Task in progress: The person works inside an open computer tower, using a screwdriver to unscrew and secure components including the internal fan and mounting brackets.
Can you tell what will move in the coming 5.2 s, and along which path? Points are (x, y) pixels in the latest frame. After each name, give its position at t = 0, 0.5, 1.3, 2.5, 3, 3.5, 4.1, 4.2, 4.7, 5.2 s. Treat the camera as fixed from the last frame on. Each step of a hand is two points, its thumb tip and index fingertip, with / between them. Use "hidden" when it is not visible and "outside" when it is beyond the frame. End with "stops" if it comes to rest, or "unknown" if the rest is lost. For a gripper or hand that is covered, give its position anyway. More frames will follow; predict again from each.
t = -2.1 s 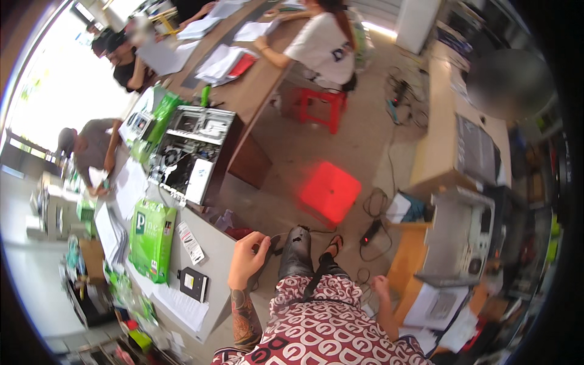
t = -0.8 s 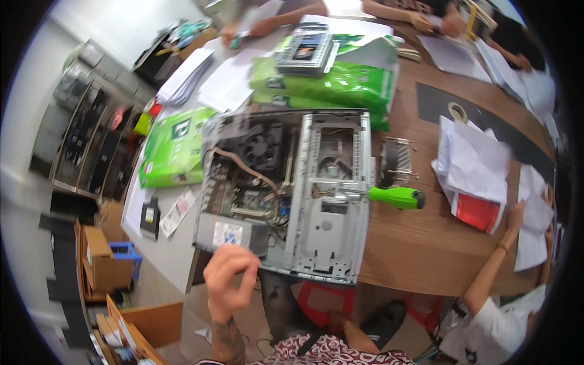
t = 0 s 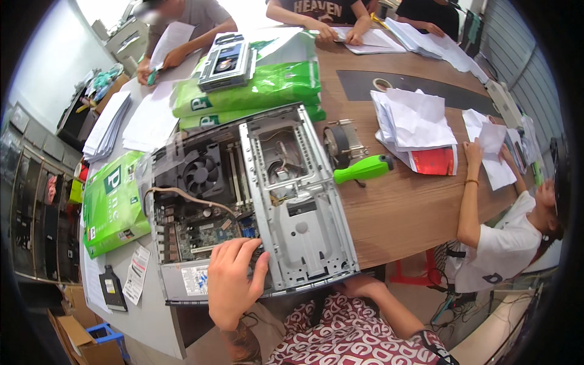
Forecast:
green-handled screwdriver: (349, 173) (349, 173) (402, 138) (409, 138) (406, 143) (407, 144) (399, 145) (398, 146) (383, 153) (404, 142)
left hand: (265, 257)/(258, 245) (280, 181)/(277, 178) (222, 173)/(221, 171) (238, 211)/(231, 207) (247, 213)/(238, 209) (239, 203)/(236, 199) (242, 203)/(235, 200) (241, 203)/(235, 202) (235, 200)/(235, 197) (231, 209)/(242, 198)
right hand: (334, 290)/(332, 281) (352, 152)/(359, 130) (419, 124)/(408, 125) (432, 124)/(416, 124) (430, 126)/(414, 127) (430, 127)/(415, 128) (423, 127)/(408, 127) (424, 128)/(407, 126) (397, 132)/(382, 135) (421, 123)/(404, 127)

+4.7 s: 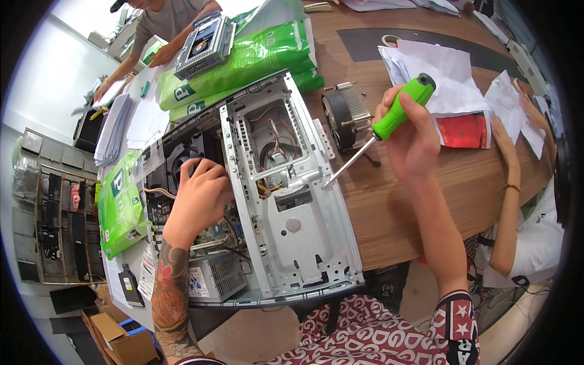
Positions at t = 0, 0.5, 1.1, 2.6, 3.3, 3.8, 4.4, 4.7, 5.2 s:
green-handled screwdriver: (389, 123) (416, 105) (380, 125) (394, 117) (452, 105) (436, 107) (428, 116) (432, 114) (439, 106)
round CPU cooler with white fan blades: (346, 117) (346, 117) (346, 117) (367, 161) (369, 166) stops
right hand: (409, 93)/(389, 98) (439, 78)/(418, 85) (350, 130)/(370, 103) (380, 130)/(393, 139) (461, 77)/(430, 95) (489, 81)/(437, 77) (465, 72)/(412, 97) (462, 67)/(414, 91) (474, 71)/(433, 81)

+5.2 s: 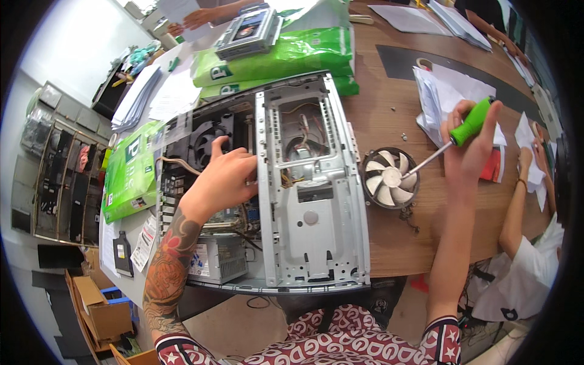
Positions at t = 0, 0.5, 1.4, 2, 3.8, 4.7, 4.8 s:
green-handled screwdriver: (462, 133) (464, 133) (463, 133) (465, 132) (367, 200) (370, 214) (374, 213)
left hand: (254, 182)/(253, 177) (248, 184)/(251, 177) (246, 180)/(257, 176) (254, 187)/(262, 172) (247, 181)/(251, 180) (206, 140)/(212, 141) (207, 142)/(213, 142)
right hand: (499, 107)/(461, 109) (501, 108)/(463, 109) (497, 107)/(464, 110) (496, 106)/(464, 109) (392, 207)/(392, 172) (402, 222)/(384, 184) (408, 218)/(396, 178)

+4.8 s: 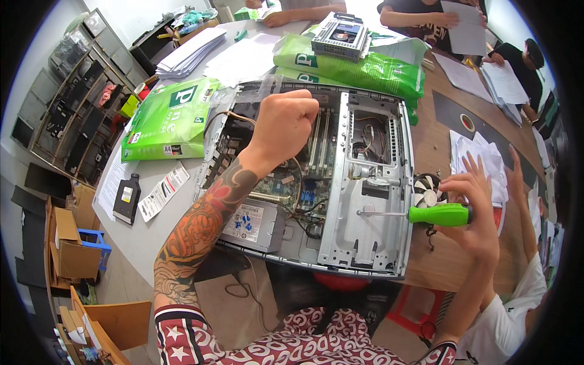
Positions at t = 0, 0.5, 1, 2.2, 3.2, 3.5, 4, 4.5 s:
left hand: (295, 114)/(301, 117) (304, 254)/(301, 253) (271, 289)/(277, 296) (268, 272)/(273, 264) (276, 297)/(311, 300) (291, 298)/(307, 282) (309, 288)/(323, 305) (272, 274)/(284, 278)
right hand: (436, 231)/(439, 195) (375, 306)/(368, 307) (294, 324)/(291, 318) (304, 295)/(297, 293) (265, 332)/(262, 315) (279, 320)/(277, 316) (294, 304)/(286, 295) (309, 305)/(310, 314)

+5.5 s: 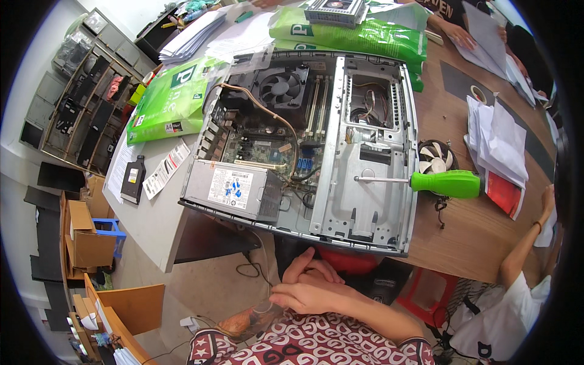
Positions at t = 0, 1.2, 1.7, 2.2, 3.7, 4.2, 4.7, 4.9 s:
left hand: (292, 268)/(325, 261) (332, 301)/(347, 273) (334, 303)/(347, 278) (338, 298)/(341, 285) (312, 323)/(330, 320) (313, 320)/(329, 322) (319, 320)/(331, 320) (319, 316)/(329, 316)
right hand: (273, 300)/(274, 292) (326, 293)/(324, 303) (338, 296)/(334, 297) (350, 291)/(342, 293) (312, 312)/(311, 306) (315, 311)/(308, 294) (312, 312)/(304, 286) (312, 309)/(308, 279)

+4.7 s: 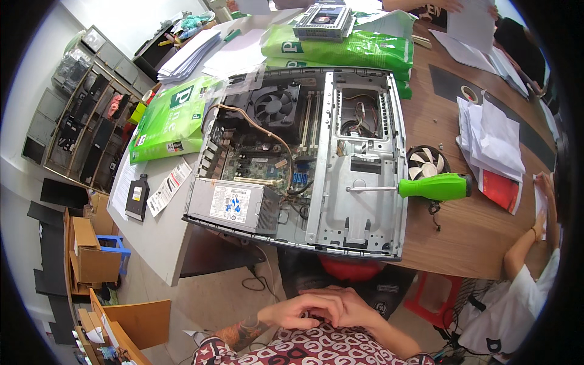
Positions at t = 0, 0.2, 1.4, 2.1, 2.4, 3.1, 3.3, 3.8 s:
left hand: (322, 326)/(333, 326) (321, 323)/(330, 322) (315, 332)/(307, 322) (329, 48)/(311, 104) (421, 44)/(366, 110) (398, 83)/(374, 131) (316, 118)/(308, 117) (303, 155)/(308, 148)
right hand: (315, 319)/(306, 295) (315, 316)/(309, 288) (341, 332)/(341, 300) (478, 140)/(479, 100) (386, 158)/(368, 38) (400, 134)/(383, 57) (475, 171)/(438, 98) (447, 182)/(452, 160)

